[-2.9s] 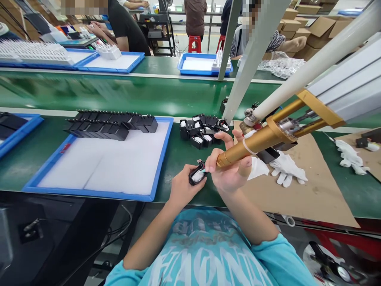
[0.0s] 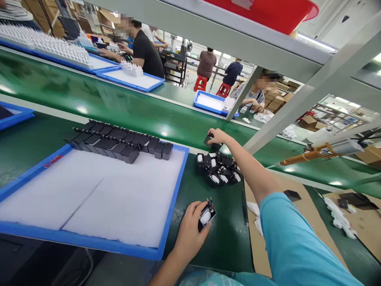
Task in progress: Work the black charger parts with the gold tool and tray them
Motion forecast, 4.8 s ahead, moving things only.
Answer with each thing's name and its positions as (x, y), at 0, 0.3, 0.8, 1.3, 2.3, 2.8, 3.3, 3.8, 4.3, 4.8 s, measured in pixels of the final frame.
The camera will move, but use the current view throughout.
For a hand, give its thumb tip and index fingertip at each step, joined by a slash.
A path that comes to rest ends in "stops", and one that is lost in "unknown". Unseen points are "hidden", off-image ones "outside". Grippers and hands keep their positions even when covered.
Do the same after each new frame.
black charger: (207, 216) (207, 217) (209, 231) (206, 246) (221, 246) (228, 254) (229, 258) (227, 259) (230, 263) (228, 260)
black charger: (209, 140) (211, 145) (203, 191) (204, 204) stops
black charger: (215, 147) (212, 156) (203, 181) (202, 192) stops
black tweezers: (245, 208) (245, 208) (245, 208) (245, 208) (267, 243) (263, 272) (264, 275) (269, 264) (266, 274) (265, 271)
left hand: (205, 222)/(209, 204) (206, 222)/(209, 204) (209, 232)/(208, 218) (205, 246)/(204, 228) (222, 249)/(218, 229) (228, 258)/(225, 236) (229, 266)/(226, 241) (227, 266)/(225, 242) (231, 270)/(227, 246) (230, 269)/(224, 244)
right hand: (207, 139)/(208, 135) (206, 145)/(207, 141) (202, 199)/(196, 188) (237, 199)/(234, 188) (258, 258)/(251, 245) (238, 265)/(235, 263) (240, 272)/(237, 273) (249, 268)/(247, 267) (247, 281)/(243, 279) (247, 275)/(244, 271)

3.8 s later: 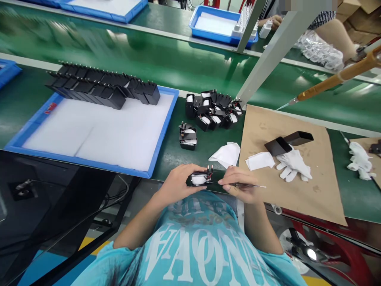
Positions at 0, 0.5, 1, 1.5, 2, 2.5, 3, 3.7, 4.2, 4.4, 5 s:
black charger: (199, 179) (201, 181) (201, 180) (194, 176) (193, 165) (194, 162) (196, 166) (193, 160) (182, 163) (170, 157) (115, 87)
black tweezers: (239, 184) (234, 190) (233, 189) (233, 181) (229, 158) (242, 157) (236, 155) stops
white wiping cloth: (226, 154) (226, 154) (226, 154) (226, 154) (228, 152) (238, 156) (249, 148) (253, 151) stops
left hand: (206, 186)/(206, 171) (208, 188)/(208, 173) (207, 188)/(206, 172) (198, 181)/(197, 168) (196, 167)/(199, 160) (185, 164)/(194, 157) (191, 169)/(197, 161) (193, 170)/(196, 165) (171, 147)/(185, 145) (162, 146)/(170, 138) (137, 101)/(127, 85)
right hand: (222, 187)/(218, 185) (217, 194)/(211, 192) (219, 191)/(213, 187) (222, 184)/(216, 181) (223, 160)/(218, 154) (239, 160)/(233, 153) (244, 157)/(236, 147) (239, 158)/(233, 148) (242, 157)/(234, 149) (240, 157)/(234, 151) (250, 151)/(256, 139)

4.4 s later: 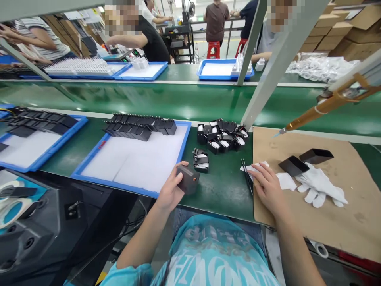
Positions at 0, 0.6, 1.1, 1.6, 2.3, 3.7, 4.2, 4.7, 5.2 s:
gold glue dispenser tool: (338, 99) (338, 99) (338, 99) (338, 100) hidden hidden (321, 153) (342, 150) (338, 142)
black charger: (188, 180) (149, 130) (151, 134) stops
black charger: (201, 165) (201, 165) (201, 164) (198, 179) (198, 181) (207, 184) (198, 175) (203, 176) (206, 178)
left hand: (181, 170)/(186, 163) (161, 134)/(154, 124) (209, 168)/(193, 148) (203, 184)/(194, 160) (204, 183)/(199, 173) (213, 185)/(209, 174) (205, 178)/(204, 166) (203, 179)/(207, 165) (207, 182)/(208, 174)
right hand: (255, 179)/(247, 172) (263, 172)/(267, 159) (305, 114)/(352, 99) (289, 123)/(315, 109) (252, 159)/(244, 143) (264, 176)/(241, 153) (287, 170)/(264, 149) (291, 171)/(275, 152) (293, 169)/(278, 153)

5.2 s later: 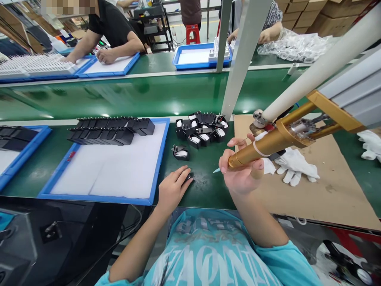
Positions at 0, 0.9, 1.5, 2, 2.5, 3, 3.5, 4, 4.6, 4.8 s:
gold glue dispenser tool: (282, 135) (283, 132) (286, 134) (288, 134) (291, 134) (286, 133) (280, 133) stops
black charger: (187, 176) (187, 174) (176, 182) (151, 183) (152, 188) (140, 143) (130, 130) (133, 137) stops
black charger: (180, 153) (180, 153) (180, 153) (180, 153) (180, 153) (180, 153) (180, 153) (183, 156) (181, 165) (180, 166)
left hand: (190, 179)/(191, 171) (187, 176)/(188, 169) (168, 170)/(178, 166) (134, 174)/(147, 166) (132, 185)/(146, 173) (146, 144)/(144, 138) (143, 134)/(137, 124) (181, 162)/(187, 140) (189, 167)/(188, 157) (176, 165)/(172, 155)
right hand: (260, 160)/(247, 144) (265, 156)/(252, 140) (266, 156)/(253, 139) (265, 158)/(254, 135) (265, 158)/(253, 136) (264, 160)/(254, 136) (260, 157)/(252, 139) stops

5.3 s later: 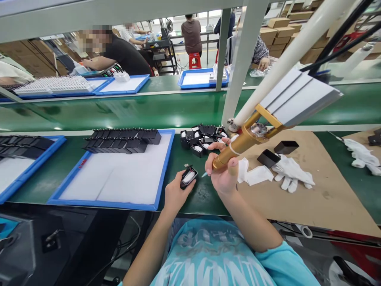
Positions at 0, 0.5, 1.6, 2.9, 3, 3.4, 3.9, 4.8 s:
gold glue dispenser tool: (249, 137) (247, 139) (248, 137) (263, 138) (263, 139) (259, 138) (263, 138) (258, 138)
black charger: (189, 177) (190, 184) (187, 180) (196, 175) (195, 177) (190, 178) (169, 170) (179, 140)
left hand: (193, 180)/(189, 171) (196, 187)/(192, 176) (193, 183)/(190, 172) (198, 182)/(200, 175) (197, 183)/(199, 176) (185, 170)/(185, 165) (167, 164)/(169, 155) (185, 144)/(183, 141)
right hand: (234, 158)/(224, 143) (232, 159)/(220, 149) (238, 158)/(223, 144) (252, 156)/(240, 148) (251, 155)/(240, 148) (251, 155)/(242, 146) (251, 155)/(242, 143) (249, 155)/(240, 147)

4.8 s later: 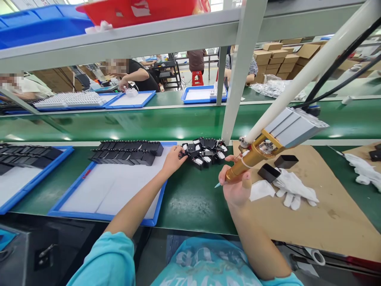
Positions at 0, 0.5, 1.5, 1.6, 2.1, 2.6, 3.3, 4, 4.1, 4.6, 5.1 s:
gold glue dispenser tool: (255, 154) (253, 153) (253, 154) (246, 156) (246, 158) (243, 159) (242, 157) (252, 156) (253, 156) (253, 157) (255, 158)
black charger: (180, 153) (169, 154) (151, 159) stops
black charger: (185, 149) (178, 154) (182, 195) (184, 194) (189, 200) (190, 199) (194, 196) (188, 190) (190, 191) (190, 194) (194, 195)
left hand: (187, 156)/(185, 153) (178, 159)/(177, 149) (187, 198)/(183, 185) (189, 197)/(185, 189) (196, 203)/(191, 196) (197, 202)/(192, 194) (199, 200)/(196, 192) (192, 190)/(193, 183) (189, 192)/(194, 184) (196, 193)/(197, 186) (197, 195)/(196, 186)
right hand: (246, 171)/(239, 162) (246, 170)/(239, 161) (241, 174)/(231, 161) (235, 177)/(224, 162) (232, 179)/(217, 165) (230, 181)/(216, 163) (233, 182)/(217, 166) (246, 175)/(233, 159) stops

